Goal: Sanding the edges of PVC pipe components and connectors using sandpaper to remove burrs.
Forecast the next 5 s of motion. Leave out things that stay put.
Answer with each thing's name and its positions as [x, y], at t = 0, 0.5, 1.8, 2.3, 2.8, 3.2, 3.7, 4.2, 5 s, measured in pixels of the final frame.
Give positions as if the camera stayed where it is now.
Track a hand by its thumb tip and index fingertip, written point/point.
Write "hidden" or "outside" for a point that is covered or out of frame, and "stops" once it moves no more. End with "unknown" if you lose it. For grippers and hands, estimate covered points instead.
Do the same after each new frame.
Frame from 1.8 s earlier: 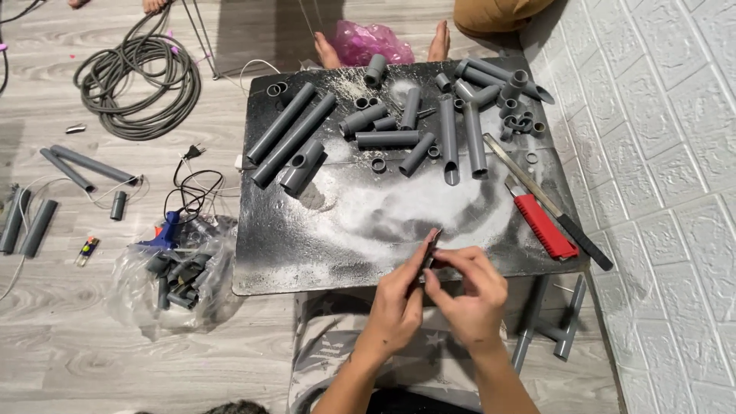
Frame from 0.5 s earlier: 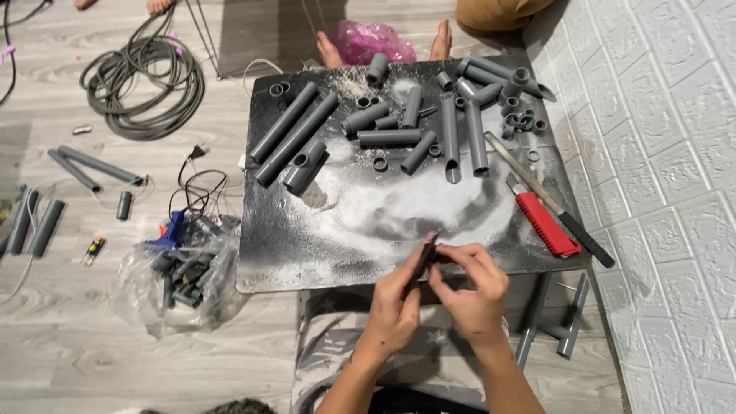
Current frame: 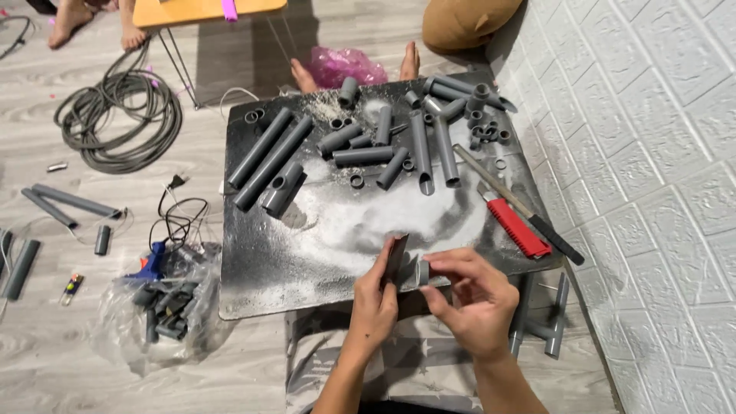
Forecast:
dark red sandpaper piece: [396, 260] [393, 250] [398, 239] stops
short gray PVC ring: [423, 271] [433, 293] [457, 306] [462, 301] [471, 293] [464, 295] [458, 313] [443, 318] [445, 329]
thin gray PVC ring: [357, 182] [357, 182] [357, 182] [357, 182] [374, 196] [391, 209] [415, 303] [412, 317] [421, 328]
left hand: [388, 291]/[394, 238] [386, 281]/[392, 227] [401, 255]/[395, 218] [333, 212]/[350, 185] [358, 188]/[353, 186] [388, 222]/[387, 220] [404, 317]/[409, 314] [409, 327]/[409, 310] [416, 340]/[415, 322]
right hand: [421, 293]/[434, 268] [433, 319]/[455, 289] [465, 317]/[468, 292] [467, 314]/[467, 299] [480, 305]/[480, 289] [471, 304]/[473, 294] [461, 315]/[469, 312] [445, 326]/[449, 316] [432, 343]/[454, 306]

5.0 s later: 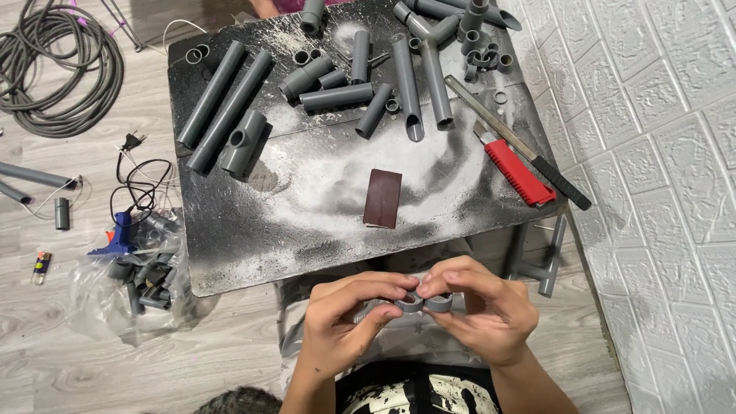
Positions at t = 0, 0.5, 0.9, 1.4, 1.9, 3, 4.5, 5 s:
dark red sandpaper piece: [382, 198] [382, 198] [382, 198] [383, 203] [381, 205] [382, 211] [384, 223] [384, 223]
short gray PVC ring: [437, 301] [433, 299] [436, 241] [401, 224] [398, 218] [401, 224] [395, 215] [396, 227]
thin gray PVC ring: [409, 301] [406, 298] [343, 183] [330, 159] stops
left hand: [405, 315]/[402, 296] [406, 314]/[403, 295] [353, 191]/[343, 180] [409, 262]/[379, 226] [398, 260]/[382, 228] [402, 256]/[389, 231] [242, 215]/[234, 211] [160, 225]/[165, 182]
right hand: [423, 316]/[446, 276] [418, 314]/[443, 271] [425, 243]/[418, 220] [399, 224]/[392, 215] [401, 219]/[387, 220] [400, 229]/[386, 224] [389, 216]/[380, 213] [397, 229]/[390, 221]

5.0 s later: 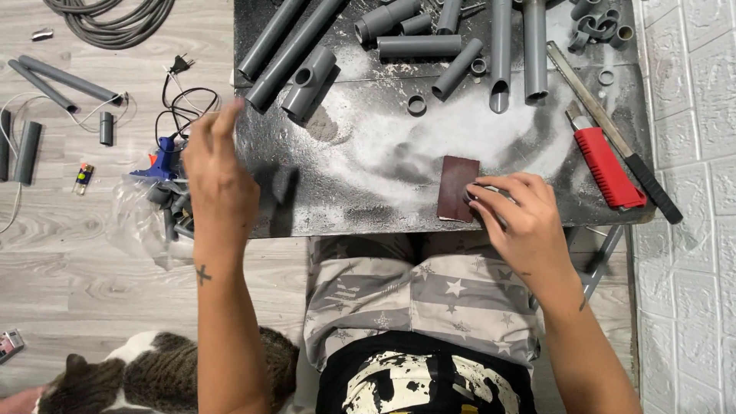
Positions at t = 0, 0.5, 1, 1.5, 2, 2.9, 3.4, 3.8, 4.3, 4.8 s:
dark red sandpaper piece: [457, 189] [457, 189] [457, 189] [457, 189] [457, 189] [458, 176] [460, 178] [459, 175] stops
short gray PVC ring: [471, 194] [471, 197] [471, 199] [471, 198] [473, 194] [468, 192] [472, 191] [469, 182] [464, 179] [458, 173]
left hand: [225, 144]/[240, 98] [296, 113]/[281, 102] [287, 107]/[278, 94] [282, 99]/[264, 90] [375, 221]/[386, 188] [458, 243]/[470, 211] [460, 244]/[471, 214] [459, 246]/[470, 214] [460, 245]/[468, 214] [459, 247]/[465, 217]
right hand: [472, 196]/[467, 186] [468, 202]/[463, 192] [468, 202]/[464, 193] [468, 202]/[465, 194] [471, 200]/[462, 190] [467, 196]/[463, 184] [471, 198]/[459, 190] [464, 194]/[456, 182] [463, 185]/[446, 178] [458, 178]/[443, 171]

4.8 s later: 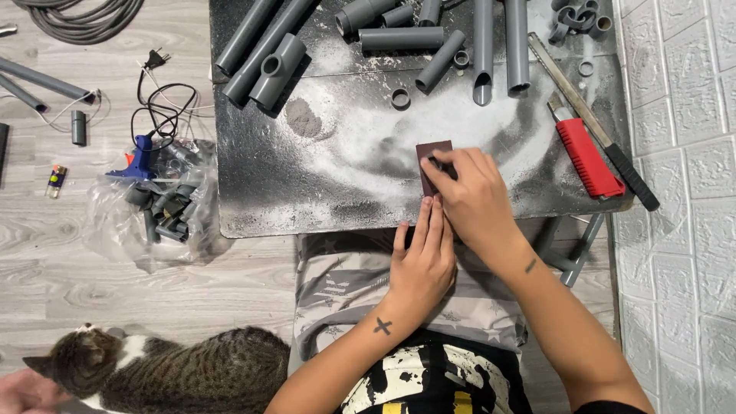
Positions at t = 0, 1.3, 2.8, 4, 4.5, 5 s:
dark red sandpaper piece: [434, 167] [446, 162] [445, 172] [447, 161] [456, 160] [448, 145]
short gray PVC ring: [438, 164] [486, 247] [419, 238] [425, 141] [435, 147] [431, 144]
left hand: [442, 239]/[447, 208] [487, 293]/[496, 288] [416, 241]/[416, 222] [425, 163]/[422, 124] [437, 165]/[435, 130] [436, 165]/[435, 130]
right hand: [438, 170]/[423, 164] [488, 264]/[497, 232] [459, 195]/[436, 138] [444, 198]/[441, 140] [449, 196]/[448, 134] [440, 190]/[445, 128]

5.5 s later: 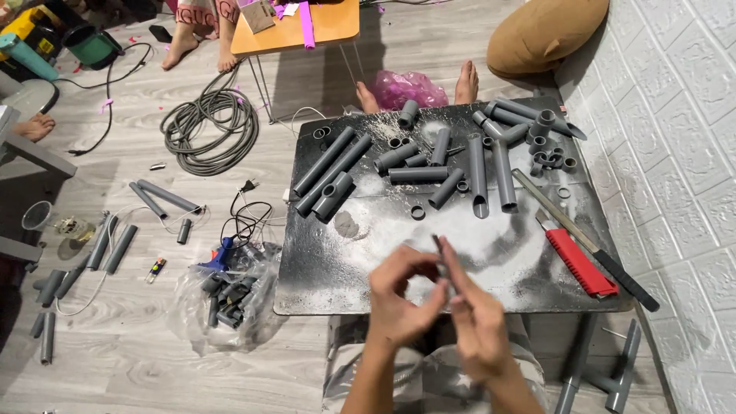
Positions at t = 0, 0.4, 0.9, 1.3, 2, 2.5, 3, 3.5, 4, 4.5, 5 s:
dark red sandpaper piece: [443, 262] [433, 261] [441, 261] [450, 258] [462, 271] [457, 275] [448, 272] [452, 271] [448, 268] [447, 268] [456, 267]
short gray PVC ring: [440, 271] [424, 254] [435, 260] [449, 270] [425, 260] [430, 257] [431, 258] [441, 264] [439, 267] [439, 267] [452, 277]
left hand: [448, 284]/[444, 259] [430, 269]/[423, 245] [440, 275]/[436, 251] [455, 283]/[452, 260] [428, 273]/[422, 252] [433, 271]/[425, 250] [434, 273]/[428, 249] [445, 280]/[440, 253] [443, 282]/[440, 256] [443, 280]/[442, 259] [456, 291]/[453, 268]
right hand: [453, 294]/[446, 247] [445, 305]/[436, 255] [446, 300]/[442, 251] [451, 291]/[450, 242] [495, 285]/[458, 266] [477, 296]/[453, 264] [459, 298]/[446, 261] [461, 300]/[449, 255] [455, 299]/[448, 252] [455, 297]/[440, 256] [465, 300]/[457, 253]

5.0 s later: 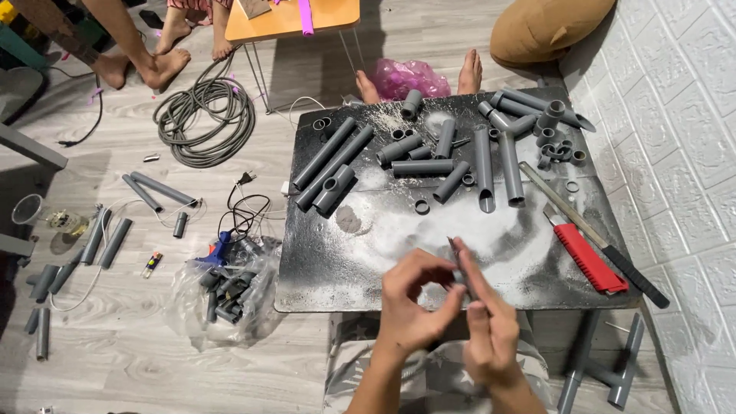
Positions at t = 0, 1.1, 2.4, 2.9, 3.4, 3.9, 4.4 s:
dark red sandpaper piece: [461, 267] [453, 264] [444, 263] [445, 263] [452, 266] [452, 255] [445, 252]
short gray PVC ring: [457, 277] [449, 272] [440, 262] [439, 257] [446, 265] [450, 269] [444, 265]
left hand: [461, 291]/[458, 268] [455, 288]/[451, 263] [444, 275]/[441, 255] [442, 271]/[438, 249] [450, 280]/[448, 256] [452, 281]/[450, 258] [450, 268]/[443, 254]
right hand: [471, 300]/[463, 252] [464, 305]/[458, 255] [452, 293]/[447, 249] [454, 297]/[447, 249] [462, 299]/[455, 249] [462, 283]/[453, 237] [462, 279]/[442, 235]

